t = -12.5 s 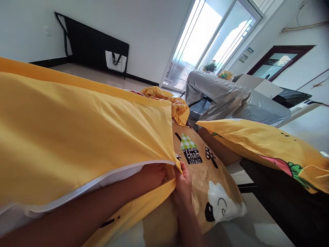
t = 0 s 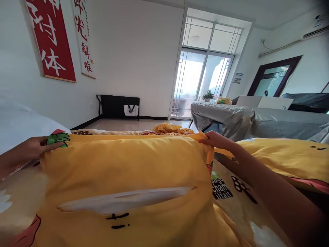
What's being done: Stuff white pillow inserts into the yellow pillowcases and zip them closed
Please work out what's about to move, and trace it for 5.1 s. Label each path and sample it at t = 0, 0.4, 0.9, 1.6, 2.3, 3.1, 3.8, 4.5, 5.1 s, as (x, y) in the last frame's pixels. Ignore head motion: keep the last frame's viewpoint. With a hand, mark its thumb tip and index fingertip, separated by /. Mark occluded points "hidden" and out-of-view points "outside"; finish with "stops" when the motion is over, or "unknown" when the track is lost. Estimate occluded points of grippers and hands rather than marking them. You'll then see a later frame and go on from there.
yellow pillowcase with white pillow insert: (126, 189) (130, 184) (135, 185) (139, 187) (138, 183) stops
left hand: (64, 141)/(62, 143) (65, 132)/(61, 134) unknown

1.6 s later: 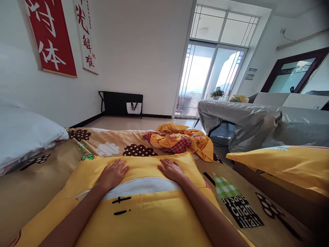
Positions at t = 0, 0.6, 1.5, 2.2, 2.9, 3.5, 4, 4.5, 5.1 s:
yellow pillowcase with white pillow insert: (140, 204) (138, 201) (138, 202) (138, 211) (138, 212) (138, 210) stops
left hand: (126, 169)/(125, 163) (102, 167)/(105, 159) unknown
right hand: (159, 166)/(160, 162) (181, 162)/(181, 158) (186, 190)/(172, 169) (176, 191)/(165, 180) (180, 204)/(177, 208) (190, 188)/(189, 192) (190, 171)/(189, 173) (184, 180)/(182, 182) (191, 187)/(185, 186)

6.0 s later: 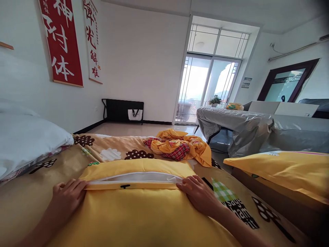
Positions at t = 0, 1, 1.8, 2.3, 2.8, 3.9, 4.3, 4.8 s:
yellow pillowcase with white pillow insert: (136, 204) (138, 201) (144, 204) (143, 205) (146, 202) (153, 193) (149, 195) (148, 195)
left hand: (84, 188)/(88, 187) (143, 183)/(142, 187) (143, 174)/(141, 181) (139, 182)/(139, 187) (137, 183)/(137, 189) (184, 180)/(180, 189) (187, 185)/(189, 188) (187, 187)/(190, 191)
right hand: (185, 189)/(177, 186) (148, 192)/(147, 190) (173, 194)/(169, 185) (175, 195)/(178, 195) (186, 184)/(184, 190) (196, 189)/(191, 192) (193, 191)/(192, 195) (186, 181)/(199, 193)

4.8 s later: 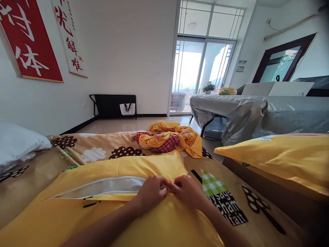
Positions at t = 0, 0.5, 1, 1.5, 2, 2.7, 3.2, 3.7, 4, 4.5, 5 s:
yellow pillowcase with white pillow insert: (121, 202) (120, 201) (119, 200) (122, 201) (122, 201) (121, 202) (126, 203) (126, 204) (122, 211) (118, 216) (115, 215)
left hand: (167, 188)/(171, 191) (168, 181)/(169, 188) (170, 184)/(172, 186) (168, 183)/(170, 184) (167, 179)/(168, 182) (157, 176)/(158, 180) (149, 176)/(150, 180) (130, 176)/(131, 182) (122, 179)/(124, 183) (123, 179)/(126, 183) (107, 179)/(110, 185)
right hand: (167, 180)/(181, 193) (172, 185)/(173, 191) (172, 183)/(172, 188) (173, 183)/(177, 189) (174, 180)/(174, 186) (168, 179)/(164, 175) (166, 181)/(169, 188) (167, 181)/(171, 189) (163, 182)/(164, 189) (132, 185)/(133, 185) (135, 187)/(134, 189)

